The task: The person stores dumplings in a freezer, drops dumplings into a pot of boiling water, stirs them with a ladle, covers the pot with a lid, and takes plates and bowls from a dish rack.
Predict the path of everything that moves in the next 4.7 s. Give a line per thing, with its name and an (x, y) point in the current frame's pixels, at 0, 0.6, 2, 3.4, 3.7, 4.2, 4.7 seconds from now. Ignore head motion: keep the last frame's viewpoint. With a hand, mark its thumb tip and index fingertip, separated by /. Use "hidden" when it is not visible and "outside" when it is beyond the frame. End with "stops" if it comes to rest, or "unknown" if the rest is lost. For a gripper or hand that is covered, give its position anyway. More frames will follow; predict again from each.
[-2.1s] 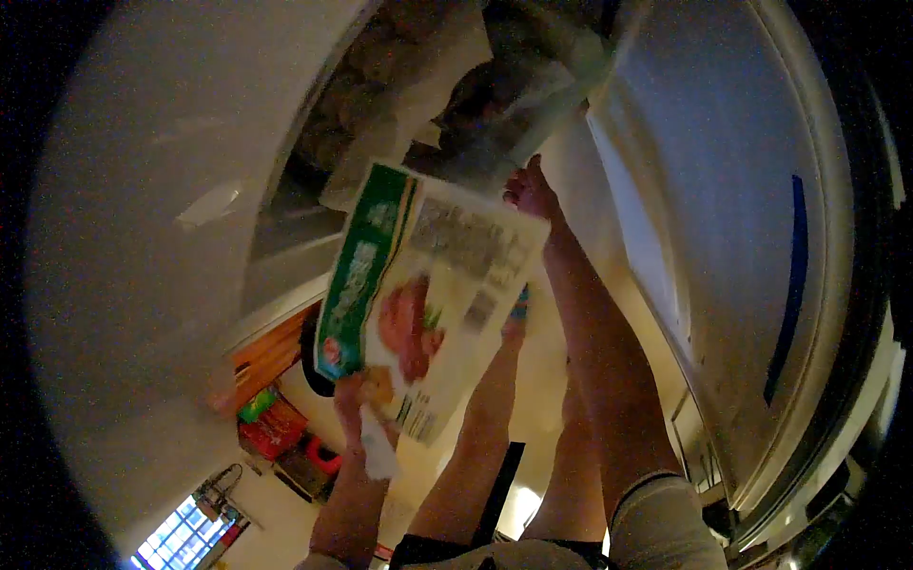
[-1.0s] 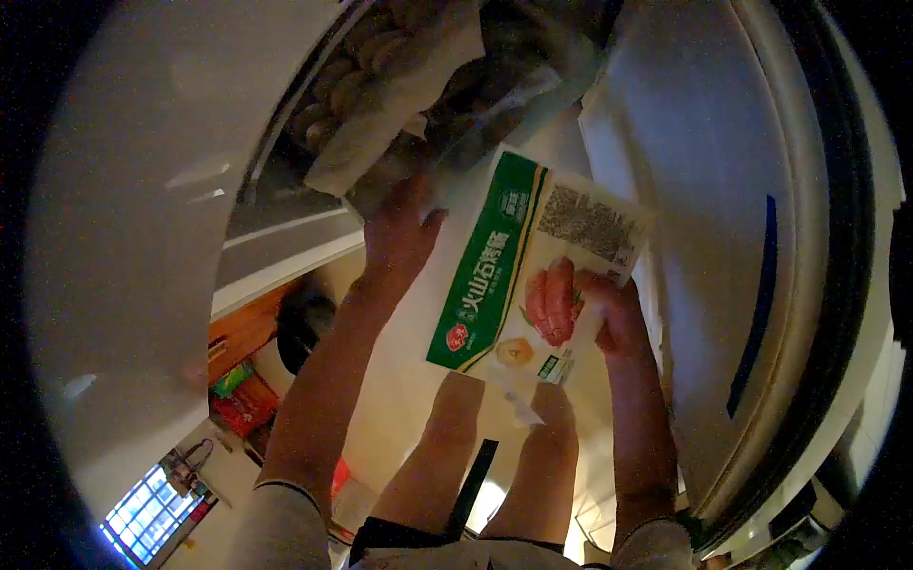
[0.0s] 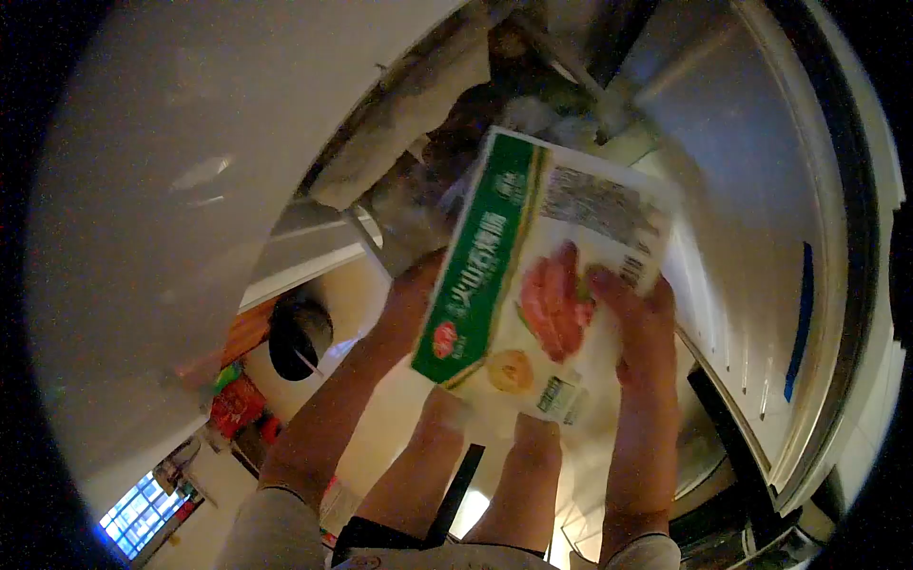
green and white food bag: (539, 274) (400, 189) (397, 192) hidden hidden hidden hidden
clear plastic freezer drawer: (571, 128) (543, 192) (552, 167) (498, 190) (498, 190) hidden hidden
white freezer door: (742, 242) (742, 242) (742, 242) (828, 337) (815, 453) outside (194, 373)
left hand: (446, 281)/(448, 250) (440, 247)/(423, 176) (443, 288)/(426, 249) (460, 524)/(459, 501) (405, 562)/(402, 548) (285, 543)/(271, 533) outside
right hand: (592, 279)/(604, 254) (423, 173)/(448, 157) (503, 254)/(510, 202) unknown

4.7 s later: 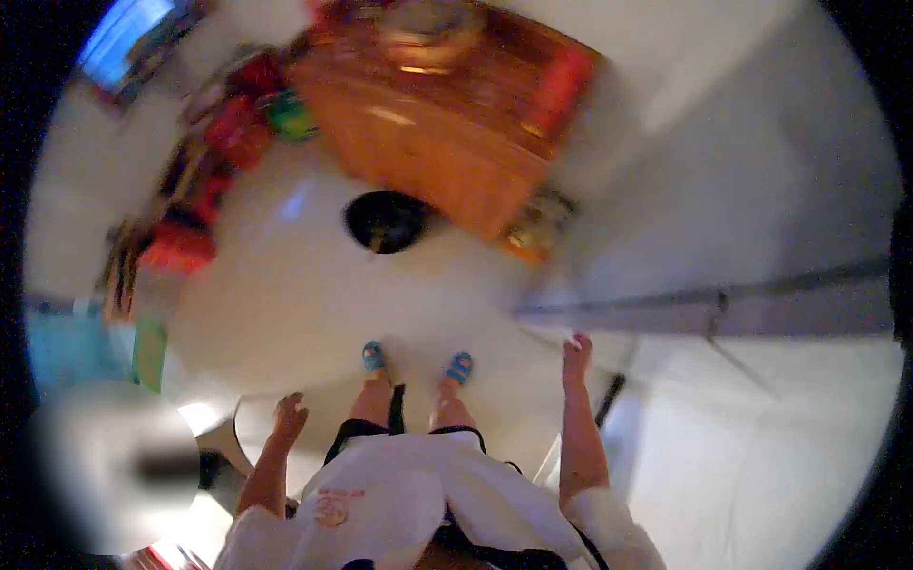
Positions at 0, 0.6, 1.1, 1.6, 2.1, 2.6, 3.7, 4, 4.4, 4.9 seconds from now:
left hand: (302, 411)/(299, 394) (225, 427)/(220, 423) (185, 416)/(184, 419) (120, 394)/(119, 397) (86, 386)/(86, 387) (82, 396)/(81, 399) (51, 303)/(50, 300) (46, 267)/(45, 266) (47, 236)/(46, 234) (52, 239)/(52, 237)
right hand: (569, 340)/(575, 332) (386, 337)/(397, 337) (257, 263)/(263, 258) (123, 289)/(126, 284) (112, 313)/(114, 308) (76, 332)/(77, 331) (54, 282)/(56, 281) (47, 266)/(49, 264) (47, 244)/(48, 242) (50, 223)/(51, 219)

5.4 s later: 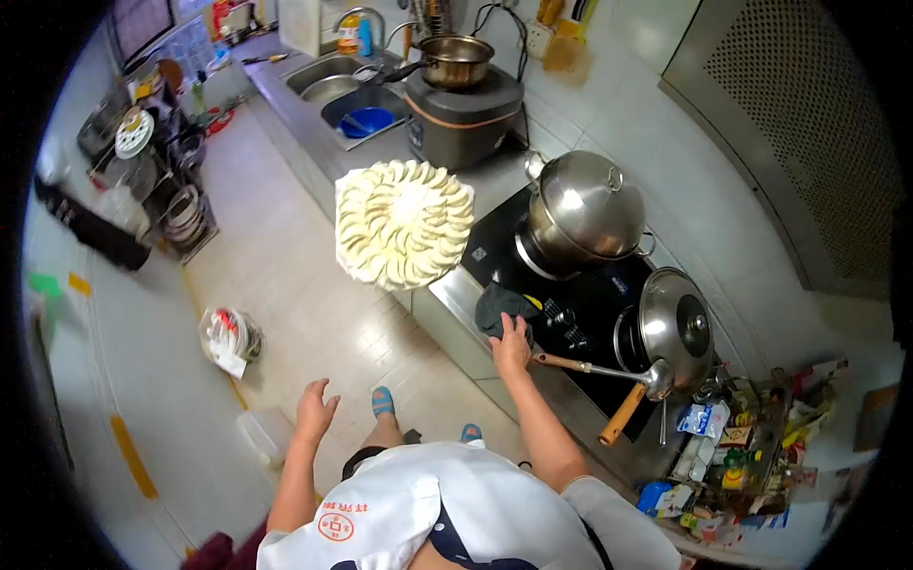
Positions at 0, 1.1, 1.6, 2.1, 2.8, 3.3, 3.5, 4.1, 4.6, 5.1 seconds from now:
dark grey cloth: (501, 309) (501, 309) (513, 311) (621, 234) (672, 193) (717, 317) (711, 322) (612, 300) (529, 313) (523, 308)
domed steel pot lid: (592, 202) (592, 202) (592, 202) (592, 202) (635, 198) (687, 322) (683, 325) (690, 321) stops
left hand: (340, 401)/(329, 383) (424, 303)/(426, 289) (319, 319)/(319, 311) (313, 303)/(314, 302) (294, 336)/(296, 336) (325, 329)/(324, 327) (320, 335)/(320, 334) (321, 298)/(321, 300) (330, 228)/(329, 229) (400, 229)/(392, 229)
right hand: (494, 338)/(504, 316) (565, 278)/(569, 269) (488, 300)/(520, 292) (619, 217)/(632, 209) (675, 193)/(688, 188) (726, 313)/(741, 311) (718, 318)/(734, 316) (619, 291)/(636, 280) (479, 278)/(486, 266) (438, 257)/(438, 250)

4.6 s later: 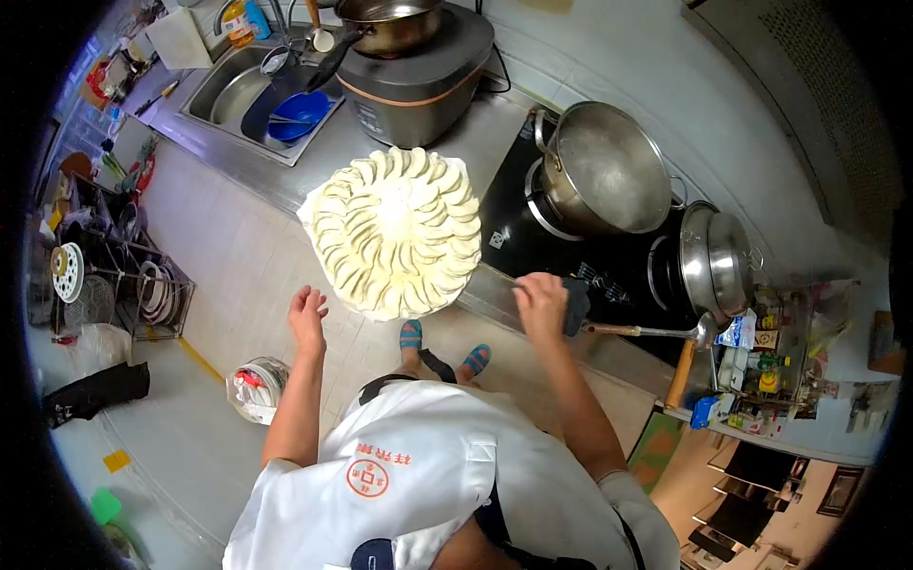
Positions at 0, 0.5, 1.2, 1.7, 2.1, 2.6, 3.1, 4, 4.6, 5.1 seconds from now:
white dumpling: hidden (395, 260) (555, 163) hidden hidden hidden hidden hidden hidden hidden
white dumpling: hidden (452, 272) (616, 193) hidden hidden hidden hidden hidden hidden hidden
white dumpling: hidden hidden hidden hidden (421, 245) (433, 223) hidden hidden hidden hidden
white dumpling: hidden hidden hidden hidden (445, 238) (464, 220) (626, 190) hidden hidden hidden
white dumpling: hidden hidden hidden hidden hidden hidden hidden (426, 193) (511, 154) hidden
white dumpling: hidden hidden hidden hidden hidden hidden hidden (436, 210) (610, 165) hidden
left hand: (315, 291)/(312, 287) (398, 260)/(388, 262) (545, 170)/(532, 168) (554, 124)/(553, 114) (420, 253)/(424, 245) (424, 243)/(426, 240) (606, 156)/(605, 153) (427, 199)/(423, 195) (511, 144)/(503, 144) (588, 157)/(588, 149)
right hand: (517, 295)/(522, 281) (456, 277)/(454, 271) (625, 196)/(628, 194) (599, 228)/(602, 215) (452, 241)/(449, 234) (470, 221)/(474, 219) (636, 184)/(635, 187) (438, 217)/(438, 216) (621, 171)/(624, 167) (627, 196)/(630, 182)

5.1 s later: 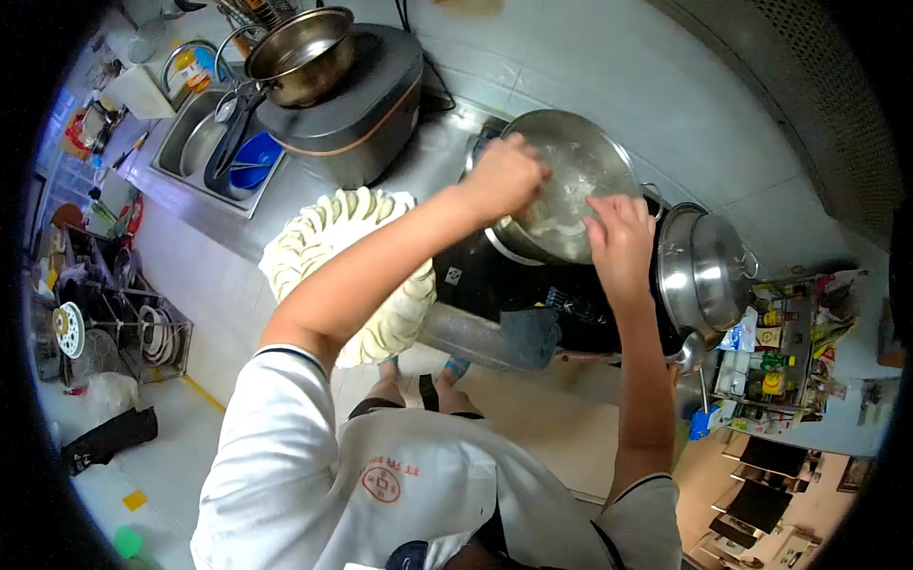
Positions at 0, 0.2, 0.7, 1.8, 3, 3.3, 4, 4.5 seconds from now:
white dumpling: hidden hidden hidden hidden (449, 279) (578, 216) hidden hidden
left hand: (526, 189)/(525, 180) (400, 218)/(399, 213) (402, 256)/(401, 254) (403, 216)/(394, 210) (395, 292)/(379, 299) (550, 198)/(539, 194) (351, 341)/(345, 347) (381, 344)/(378, 351)
right hand: (574, 234)/(575, 216) (447, 295)/(445, 285) (420, 276)/(421, 278) (474, 324)/(472, 317) (466, 283)/(472, 286) (585, 210)/(587, 210) (403, 345)/(403, 335) (404, 331)/(408, 331)

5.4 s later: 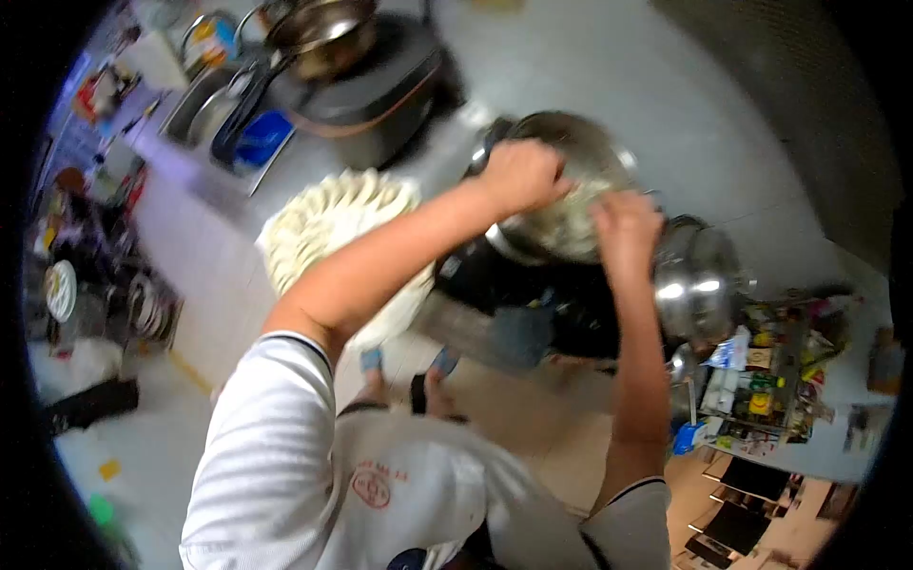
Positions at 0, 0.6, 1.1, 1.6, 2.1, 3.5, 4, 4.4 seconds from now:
white dumpling: hidden (301, 328) (307, 316) (493, 189) hidden hidden hidden hidden
white dumpling: hidden (316, 323) (313, 308) (564, 188) hidden hidden hidden hidden
white dumpling: hidden hidden hidden hidden hidden (360, 266) (591, 219) hidden
left hand: (565, 190)/(542, 177) (298, 325)/(291, 325) (304, 322)/(300, 323) (481, 207)/(461, 206) (499, 182)/(489, 171) (305, 255)/(303, 253) (566, 202)/(562, 190) (298, 244)/(293, 242)
right hand: (592, 214)/(597, 205) (325, 320)/(318, 315) (327, 315)/(327, 315) (581, 192)/(584, 189) (549, 227)/(549, 214) (381, 262)/(382, 257) (597, 212)/(598, 204) (380, 285)/(373, 275)

